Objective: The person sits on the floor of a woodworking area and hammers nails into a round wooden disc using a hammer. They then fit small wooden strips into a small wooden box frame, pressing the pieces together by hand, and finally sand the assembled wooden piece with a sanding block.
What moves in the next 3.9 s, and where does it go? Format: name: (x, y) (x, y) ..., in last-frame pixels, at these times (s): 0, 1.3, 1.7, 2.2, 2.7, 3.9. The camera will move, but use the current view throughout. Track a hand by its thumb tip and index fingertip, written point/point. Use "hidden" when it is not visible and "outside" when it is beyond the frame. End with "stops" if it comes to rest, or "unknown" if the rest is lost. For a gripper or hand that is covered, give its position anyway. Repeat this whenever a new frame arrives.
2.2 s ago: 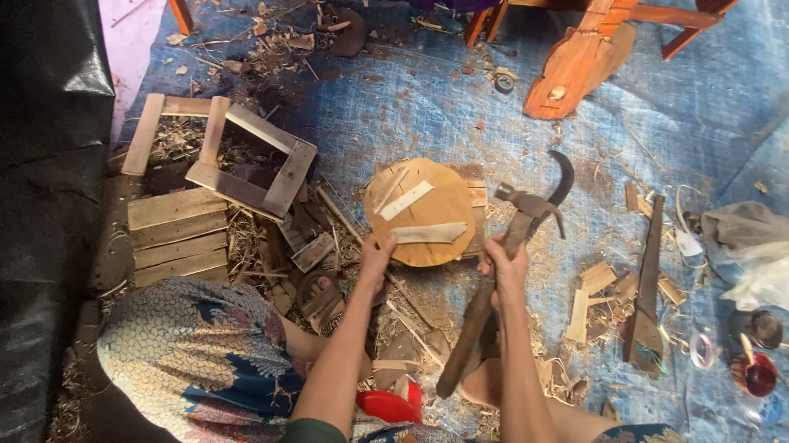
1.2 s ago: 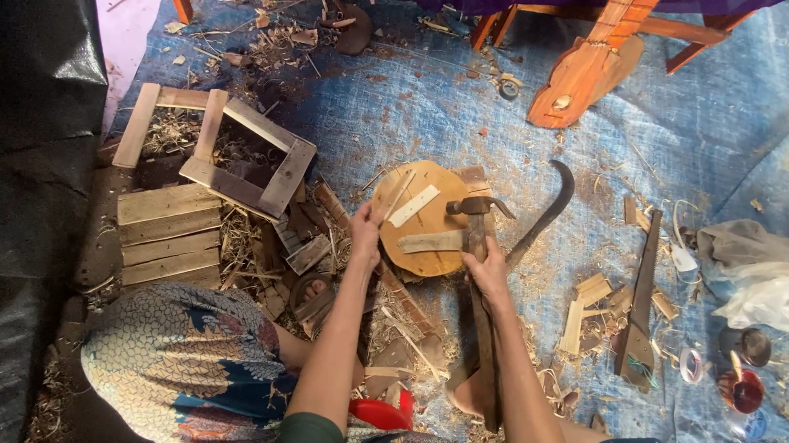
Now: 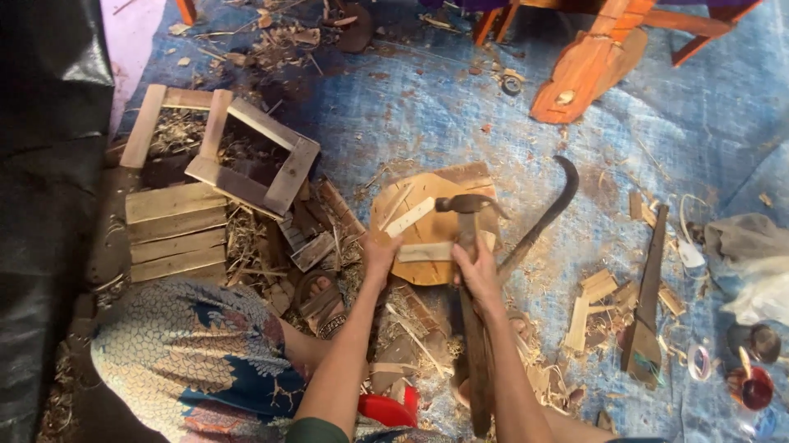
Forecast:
round wooden disc: (422, 229) (430, 224) (430, 229) (431, 224) (428, 204) (432, 218)
claw hammer with long wooden handle: (473, 305) (451, 267) (461, 276) (463, 266) (501, 274) (506, 297)
left hand: (399, 240)/(384, 230) (405, 238)/(372, 214) (399, 239)/(376, 222) (404, 241)/(380, 231) (421, 227)/(408, 198) (410, 219)/(398, 195)
right hand: (453, 248)/(468, 230) (394, 225)/(393, 196) (402, 236)/(401, 211) (391, 226)/(390, 204) (497, 217)/(502, 196) (518, 233)/(526, 210)

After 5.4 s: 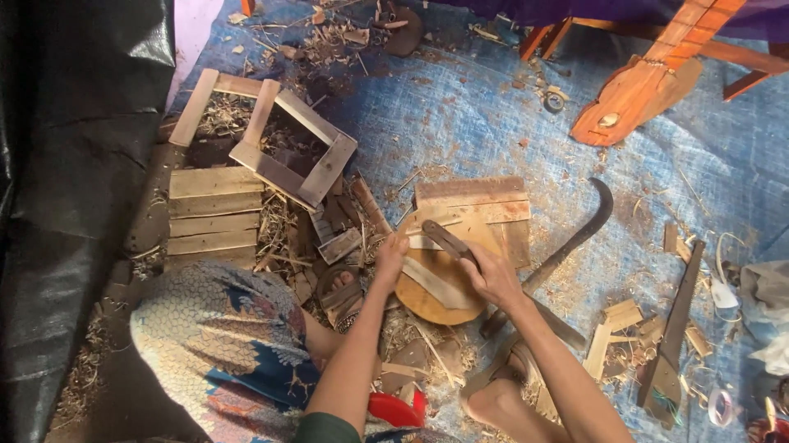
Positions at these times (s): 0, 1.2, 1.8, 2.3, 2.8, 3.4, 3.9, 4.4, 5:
round wooden disc: (444, 268) (424, 269) (426, 269) (428, 264) (434, 266) (439, 266) (437, 258) (484, 217) (477, 212)
claw hammer with long wooden handle: (503, 284) (498, 276) (476, 272) (476, 254) (475, 259) (470, 263) (467, 263) (526, 277) (599, 296)
left hand: (407, 238)/(396, 231) (400, 235)/(389, 225) (399, 235)/(390, 226) (399, 231)/(394, 224) (403, 238)/(397, 229) (403, 231)/(391, 222) (400, 230)/(392, 221) (465, 228)/(474, 212) (469, 235)/(493, 227)
right hand: (463, 261)/(463, 241) (442, 240)/(438, 220) (441, 227)/(444, 207) (449, 209)/(454, 184) (432, 209)/(431, 188) (442, 225)/(446, 203) (440, 218)/(445, 195) (551, 223)/(576, 199) (621, 241)/(611, 224)

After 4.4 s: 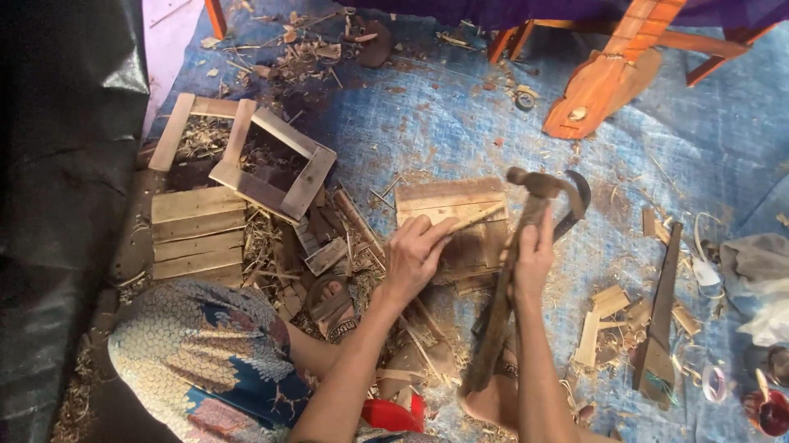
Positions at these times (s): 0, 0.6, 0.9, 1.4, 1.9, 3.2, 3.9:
round wooden disc: (462, 225) (458, 222) (460, 226) (448, 230) stops
claw hammer with long wooden handle: (508, 281) (577, 294) (656, 258) (637, 228) (665, 249) (548, 192) (547, 180)
left hand: (445, 237)/(452, 221) (449, 244)/(471, 235) (461, 261)/(482, 252) (450, 279)/(470, 269) (407, 228)/(388, 218) (405, 251)/(380, 243) (466, 248)/(468, 222)
right hand: (527, 227)/(550, 203) (593, 240)/(584, 225) (580, 239)/(579, 229) (554, 254)/(558, 256) (582, 258)/(585, 273) (508, 236)/(512, 244) (506, 221)/(510, 234)

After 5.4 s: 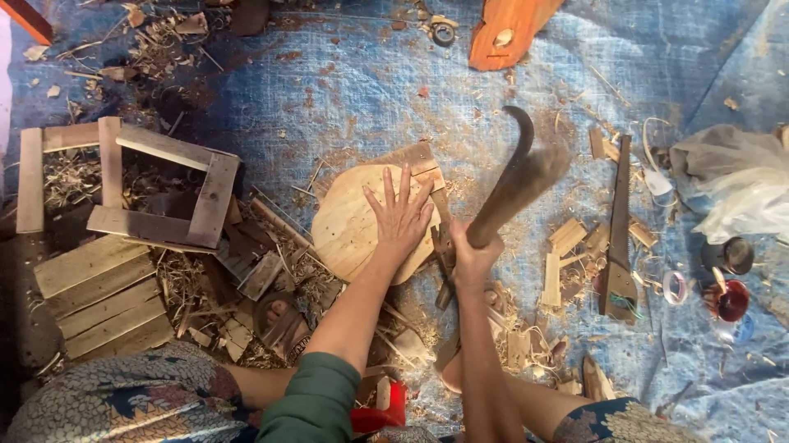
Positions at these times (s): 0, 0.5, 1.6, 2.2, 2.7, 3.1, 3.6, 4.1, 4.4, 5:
claw hammer with long wooden handle: (499, 209) (588, 321) (583, 284) (503, 254) (493, 252) (492, 256) (534, 254) (534, 248) (530, 242) (534, 241)
left hand: (430, 208)/(431, 180) (429, 209)/(430, 182) (430, 266)/(432, 263) (450, 261)/(451, 268) (443, 257)/(438, 271) (416, 241)/(418, 252) (316, 223)/(321, 227) (302, 239)/(298, 237) (309, 237)/(309, 235) (314, 233)/(313, 230)
right hand: (456, 225)/(460, 233) (525, 292)/(529, 301) (529, 279)/(533, 292) (457, 268)/(458, 257) (447, 264)/(448, 259) (459, 256)/(461, 255) (515, 239)/(515, 242) (515, 233)/(518, 237) (511, 230)/(513, 234) (518, 228)/(517, 234)

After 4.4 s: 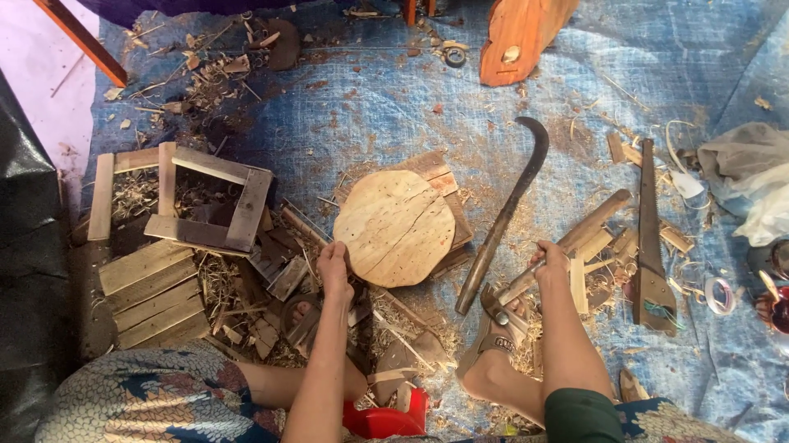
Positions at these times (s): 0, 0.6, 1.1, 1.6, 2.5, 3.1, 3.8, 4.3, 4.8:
round wooden disc: (394, 228) (395, 229) (399, 221) (400, 209) (408, 194) (397, 220) (341, 196) (346, 201) (365, 190)
claw hammer with long wooden handle: (557, 250) (562, 248) (524, 228) (483, 226) (516, 209) (500, 213) (603, 222) (519, 254) (538, 268)
left hand: (340, 243)/(341, 242) (345, 239)/(343, 237) (347, 229)/(349, 229) (351, 225)/(357, 219) (350, 216)/(348, 191) (336, 211)/(355, 206) (307, 216)/(311, 218) (306, 222)/(306, 224) (303, 220)/(303, 220)
right hand: (538, 238)/(539, 242) (544, 235)/(544, 242) (500, 218)/(500, 227) (451, 235)/(461, 232) (472, 233)/(485, 221) (470, 220)/(471, 221) (563, 211)/(570, 210) (500, 260)/(528, 261) (527, 268)/(541, 268)

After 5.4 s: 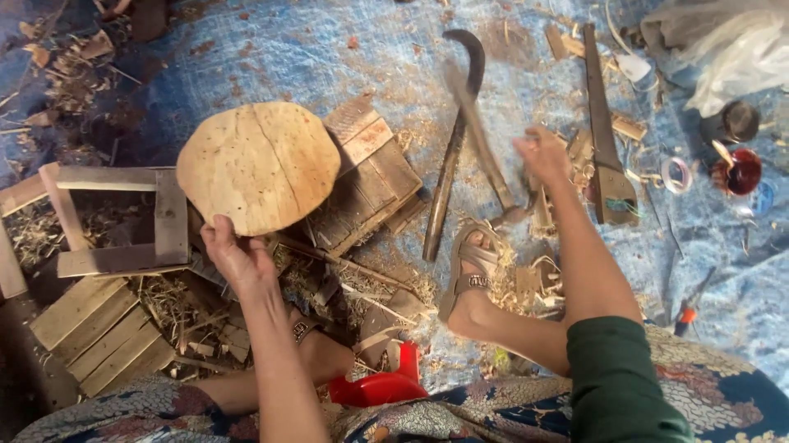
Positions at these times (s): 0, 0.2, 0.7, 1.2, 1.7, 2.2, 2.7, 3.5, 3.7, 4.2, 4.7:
round wooden disc: (259, 167) (256, 166) (258, 161) (269, 164) (271, 166) (269, 166) (49, 226) (28, 245) (60, 234) (111, 211) (201, 187)
thin pale wooden stick: (378, 305) (378, 305) (378, 305) (378, 305) (378, 305) (378, 305) (378, 305) (378, 305) (378, 305) (404, 270) (405, 260)
left hand: (220, 216)/(220, 216) (217, 216)/(217, 213) (217, 214)/(215, 208) (225, 212)/(225, 211) (229, 210)/(231, 209) (225, 208)/(229, 209) (52, 291)/(46, 294) (20, 337)/(9, 340) (46, 320)/(42, 319) (86, 288)/(81, 284) (157, 251)/(150, 242)
right hand: (514, 152)/(528, 142) (544, 193)/(559, 189) (517, 263)/(541, 240) (524, 228)/(526, 229) (498, 243)/(515, 246) (525, 222)/(525, 219) (375, 271)/(380, 262) (407, 338)/(383, 340) (402, 327)/(386, 335) (387, 342)/(384, 331) (437, 266)/(417, 248)

